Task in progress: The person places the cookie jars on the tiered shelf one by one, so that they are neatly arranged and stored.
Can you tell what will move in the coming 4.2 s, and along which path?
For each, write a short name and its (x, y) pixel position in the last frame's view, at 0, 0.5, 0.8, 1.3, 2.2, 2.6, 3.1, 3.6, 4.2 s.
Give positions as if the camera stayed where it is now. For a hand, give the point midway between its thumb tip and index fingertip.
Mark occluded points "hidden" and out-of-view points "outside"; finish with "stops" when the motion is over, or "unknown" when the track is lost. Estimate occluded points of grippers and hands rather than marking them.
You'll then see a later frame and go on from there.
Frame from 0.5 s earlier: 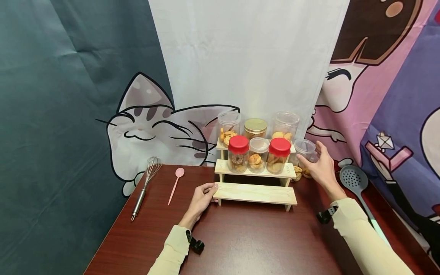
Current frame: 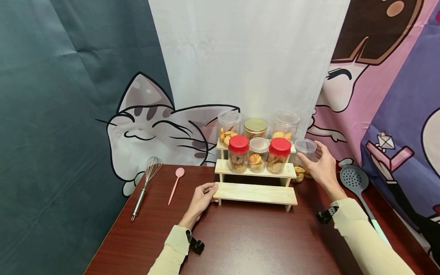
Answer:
tall clear cookie jar: (301, 160) (308, 168) (313, 173) (293, 175) (252, 176) stops
right hand: (308, 147) (317, 154) (322, 159) (303, 161) (256, 163) (256, 163) (255, 164) (267, 167) (315, 162)

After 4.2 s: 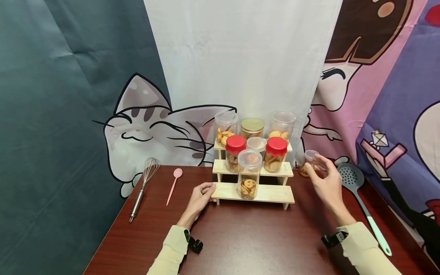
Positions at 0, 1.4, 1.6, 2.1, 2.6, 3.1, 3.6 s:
small clear cookie jar: (308, 163) (309, 163) (309, 163) (312, 167) (306, 176) (283, 180) (269, 181)
right hand: (311, 160) (311, 162) (311, 163) (314, 167) (307, 176) (284, 179) (269, 180)

